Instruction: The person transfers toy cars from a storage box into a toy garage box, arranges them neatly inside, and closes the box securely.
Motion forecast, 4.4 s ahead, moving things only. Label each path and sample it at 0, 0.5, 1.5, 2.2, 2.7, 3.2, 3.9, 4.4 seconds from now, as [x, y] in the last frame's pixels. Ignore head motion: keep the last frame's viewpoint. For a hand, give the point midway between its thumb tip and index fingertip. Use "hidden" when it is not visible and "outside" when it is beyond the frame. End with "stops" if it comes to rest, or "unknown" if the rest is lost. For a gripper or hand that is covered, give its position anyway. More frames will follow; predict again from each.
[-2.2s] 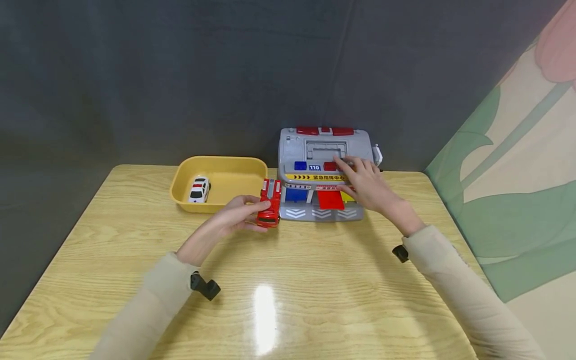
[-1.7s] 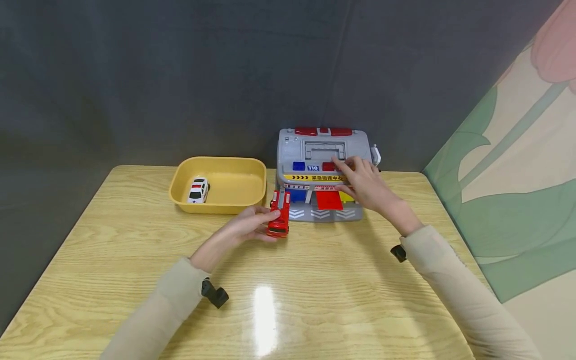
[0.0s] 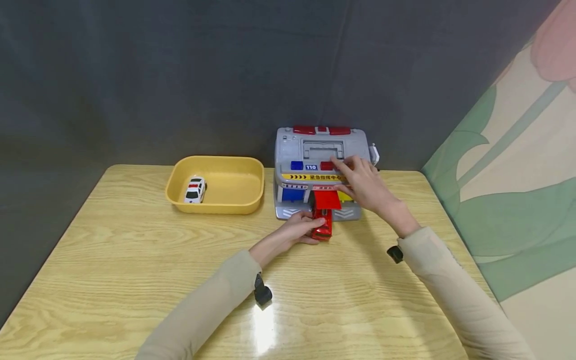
left hand: [327, 219] [331, 214] [329, 219] [327, 214] [317, 209] stops

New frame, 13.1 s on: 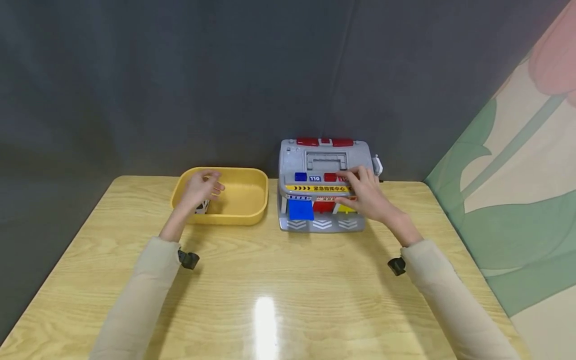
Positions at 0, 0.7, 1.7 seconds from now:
left hand: [225, 172] [203, 198] [213, 201]

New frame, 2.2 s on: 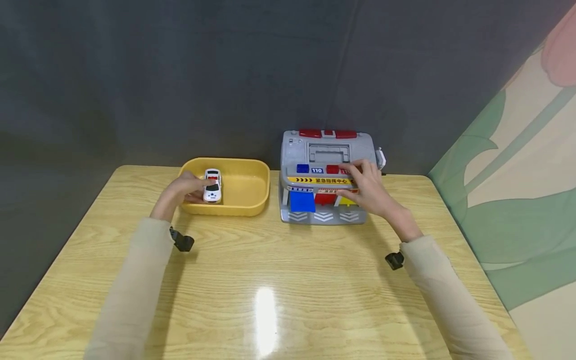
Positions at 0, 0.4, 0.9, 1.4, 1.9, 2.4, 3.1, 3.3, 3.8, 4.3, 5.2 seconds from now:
white toy police car: [212, 186] [214, 183] [220, 181] [237, 200] [261, 220] [281, 225] [297, 221] [300, 219] [298, 216] [300, 214] hidden
left hand: [219, 187] [219, 182] [224, 182] [242, 200] [266, 220] [284, 228] [297, 223] [300, 221] [299, 217] [300, 216] [295, 206]

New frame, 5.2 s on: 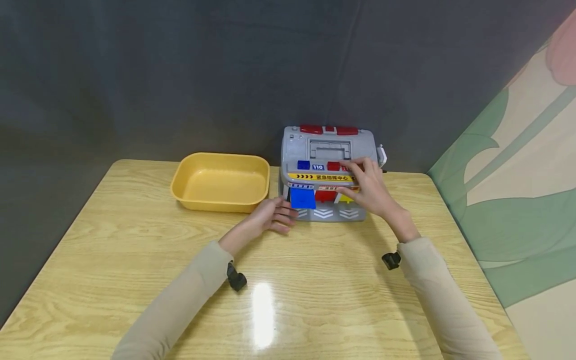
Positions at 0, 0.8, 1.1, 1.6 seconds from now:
left hand: [295, 203] [296, 191] stops

